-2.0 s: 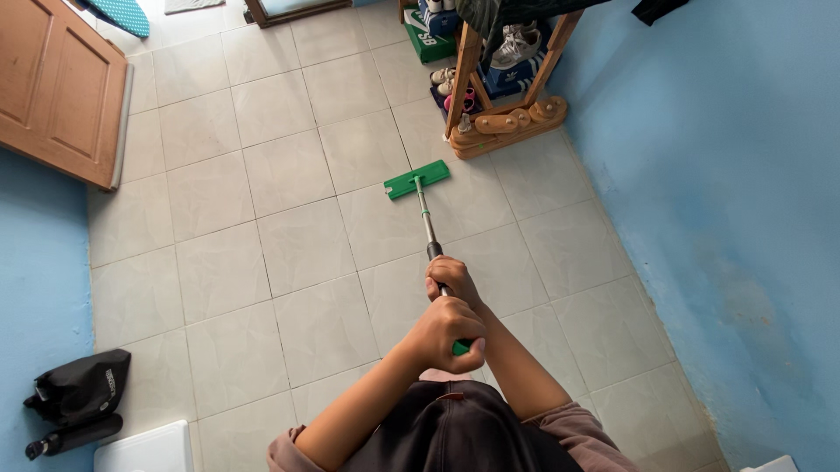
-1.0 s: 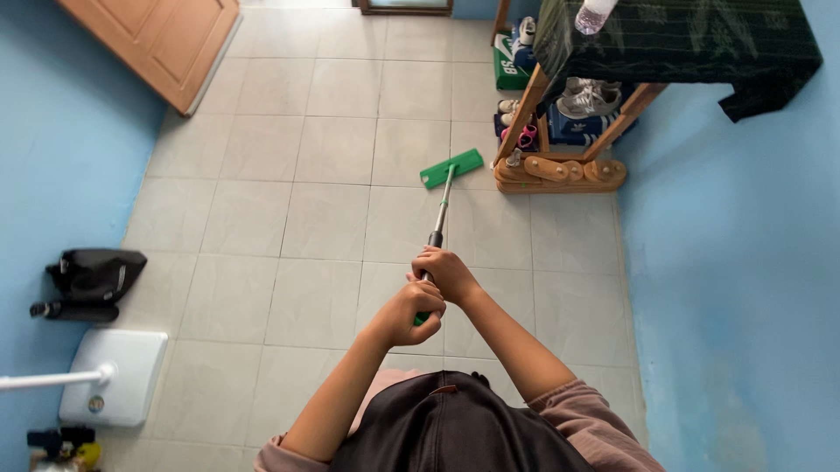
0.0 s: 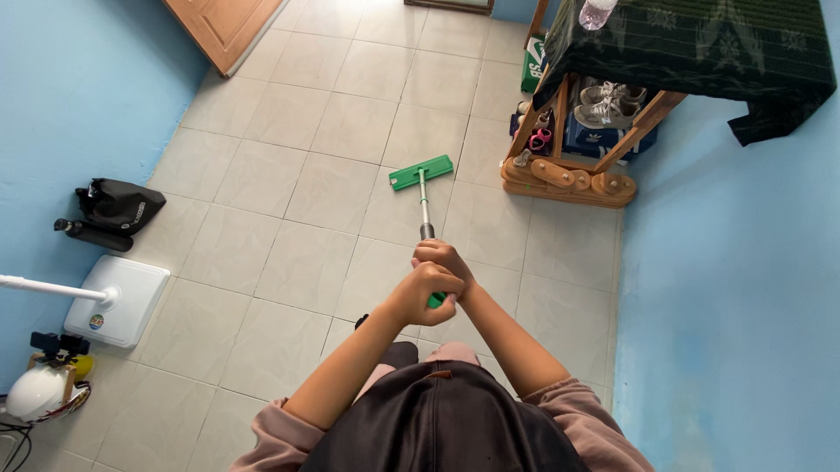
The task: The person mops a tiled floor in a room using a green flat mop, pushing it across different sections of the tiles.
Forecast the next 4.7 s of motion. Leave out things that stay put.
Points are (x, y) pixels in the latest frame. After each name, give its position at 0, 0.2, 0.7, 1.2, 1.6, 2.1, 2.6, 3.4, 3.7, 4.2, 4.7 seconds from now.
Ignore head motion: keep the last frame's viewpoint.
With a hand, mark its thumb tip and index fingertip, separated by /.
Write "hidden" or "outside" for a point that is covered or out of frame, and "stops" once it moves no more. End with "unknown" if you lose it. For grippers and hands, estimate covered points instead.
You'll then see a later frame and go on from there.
green flat mop: (424, 202) (418, 215) (403, 165) (383, 89) (372, 43) outside outside outside outside outside (299, 20)
left hand: (449, 302)/(447, 300) (444, 313)/(444, 312) (427, 277)/(419, 279) (407, 186)/(391, 193) (370, 142)/(372, 138) (377, 66)/(376, 68) (417, 37)/(420, 37) (419, 42)/(420, 47) (409, 28)/(402, 34) (350, 86)/(350, 90) (297, 88)/(299, 90)
right hand: (412, 260)/(423, 265) (400, 275)/(422, 277) (387, 236)/(404, 242) (368, 171)/(389, 174) (353, 126)/(370, 133) (355, 71)/(370, 75) (394, 37)/(401, 36) (387, 44)/(401, 43) (375, 57)/(395, 54) (327, 90)/(339, 89) (286, 98)/(305, 99)

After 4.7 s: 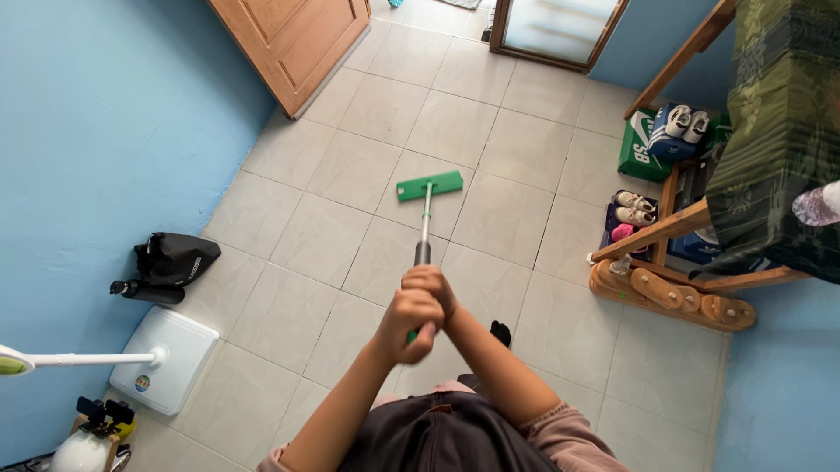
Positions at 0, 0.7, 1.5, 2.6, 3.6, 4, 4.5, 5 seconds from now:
green flat mop: (427, 218) (364, 257) (333, 165) (232, 97) (297, 29) outside outside outside
left hand: (427, 332)/(429, 331) (257, 360)/(260, 377) (169, 221)/(179, 243) (115, 141)/(121, 150) (213, 58)/(214, 69) (250, 26)/(250, 35) outside outside
right hand: (396, 290)/(417, 293) (304, 312)/(320, 307) (254, 225)/(273, 222) (212, 154)/(219, 151) (272, 89)/(274, 81) (296, 63)/(300, 53) (324, 17)/(325, 8) outside

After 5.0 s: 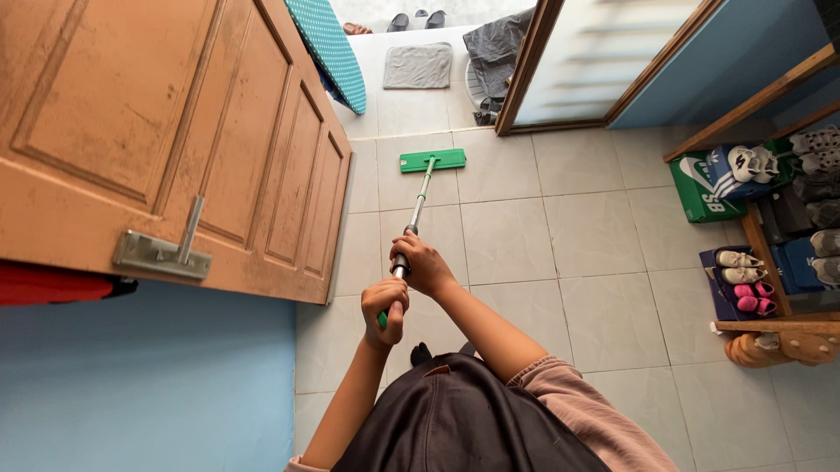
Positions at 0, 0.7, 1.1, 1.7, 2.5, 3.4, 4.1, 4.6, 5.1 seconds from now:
green flat mop: (421, 198) (430, 134) (442, 109) (443, 98) (451, 91) (454, 128) (423, 245) (483, 345) outside
left hand: (402, 308)/(398, 309) (420, 237)/(417, 240) (443, 187)/(441, 193) (442, 166)/(441, 173) (448, 172)/(446, 178) (433, 190)/(435, 206) (406, 374)/(411, 387) outside outside
right hand: (393, 264)/(396, 256) (405, 215)/(409, 207) (422, 183)/(422, 178) (408, 159)/(419, 159) (414, 155)/(424, 154) (408, 184)/(419, 181) (382, 316)/(395, 304) (418, 403)/(432, 395) outside

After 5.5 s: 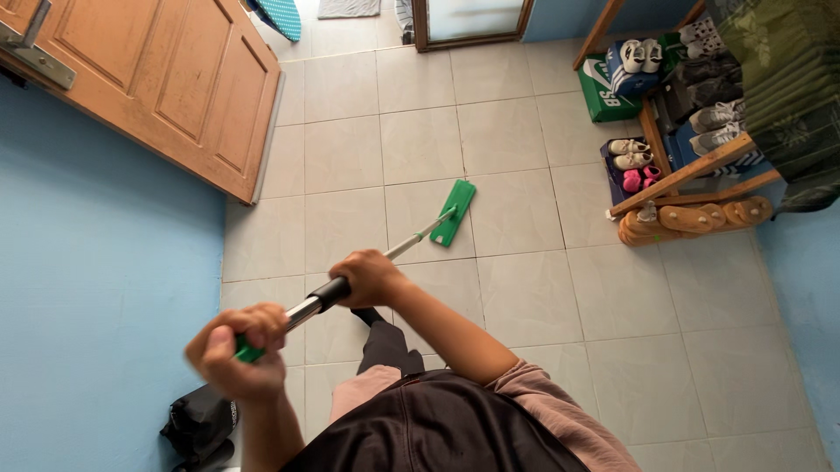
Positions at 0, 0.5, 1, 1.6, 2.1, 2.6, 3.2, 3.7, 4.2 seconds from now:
green flat mop: (417, 237) (438, 174) (399, 155) (335, 191) (374, 221) (364, 180) (316, 95) (303, 32) outside
left hand: (222, 331)/(254, 343) (312, 240)/(318, 262) (290, 244)/(291, 266) (248, 306)/(250, 331) (383, 342)/(365, 351) (373, 304)/(362, 310) (318, 200)/(308, 206) (302, 135)/(296, 141) (312, 52)/(305, 57)
right hand: (336, 296)/(341, 286) (381, 225)/(382, 222) (347, 230)/(356, 231) (292, 270)/(303, 266) (341, 302)/(365, 304) (342, 269)/(361, 275) (303, 183)/(317, 190) (291, 124)/(303, 132) (308, 66)/(317, 59)

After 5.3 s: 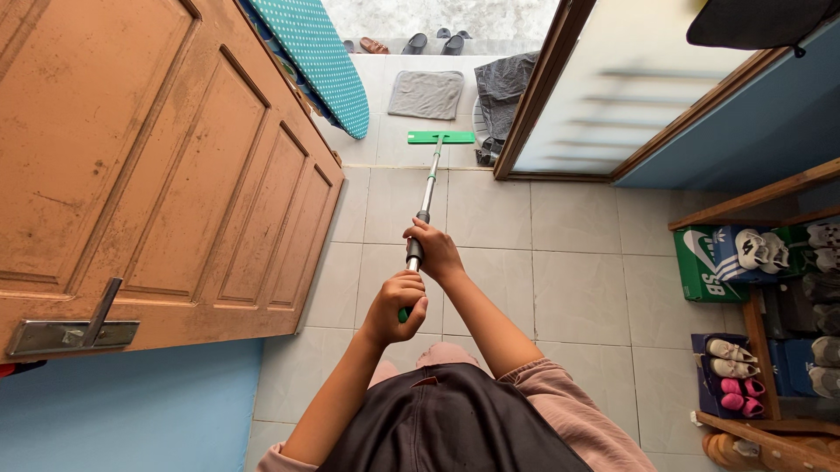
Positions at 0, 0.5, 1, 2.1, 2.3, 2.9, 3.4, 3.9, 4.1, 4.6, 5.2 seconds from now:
green flat mop: (432, 178) (431, 189) (433, 206) (383, 348) (385, 325) (406, 217) (406, 231) (391, 318) (381, 326) (333, 446) (304, 352)
left hand: (424, 305)/(410, 312) (414, 298)/(402, 308) (423, 328)/(412, 336) outside outside (359, 326)/(356, 336) (373, 356)/(360, 360) (338, 469)/outside outside outside outside
right hand: (411, 244)/(408, 237) (407, 244)/(402, 235) (411, 267)/(409, 260) (336, 406)/(345, 406) (340, 387)/(347, 388) (359, 274)/(368, 276) (364, 284)/(375, 286) (344, 364)/(356, 367) (340, 376)/(353, 377) outside (267, 418)/(281, 420)

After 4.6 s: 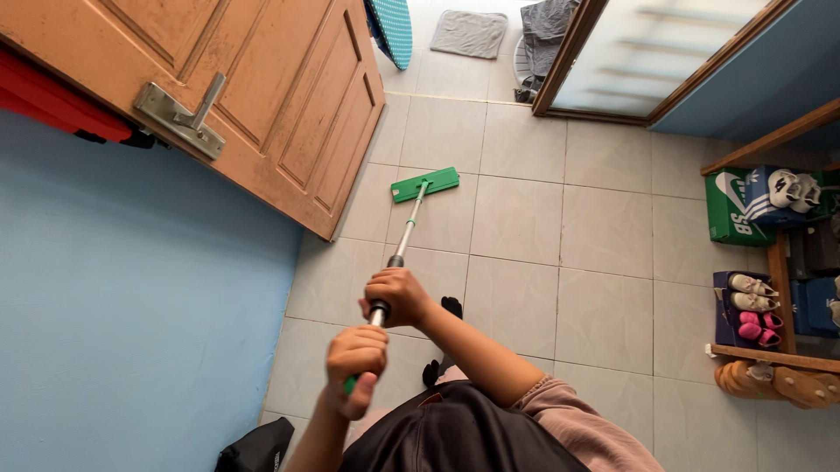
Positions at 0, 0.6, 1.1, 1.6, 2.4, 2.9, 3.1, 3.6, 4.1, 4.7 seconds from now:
green flat mop: (411, 223) (386, 159) (341, 126) (319, 141) (344, 208) (345, 330) (348, 305) (343, 339) (350, 262) (354, 113)
left hand: (376, 373)/(364, 374) (340, 277)/(330, 278) (284, 224)/(286, 230) (317, 205)/(303, 208) (391, 317)/(371, 314) (446, 448)/(421, 441) (428, 395)/(414, 396) (428, 427)/(408, 424) (384, 369)/(388, 369) (345, 229)/(347, 233)
right hand: (364, 301)/(379, 301) (342, 231)/(355, 233) (312, 188)/(330, 196) (295, 226)/(289, 189) (351, 328)/(343, 356) outside outside outside (330, 421)/(347, 442) (292, 230)/(302, 246)

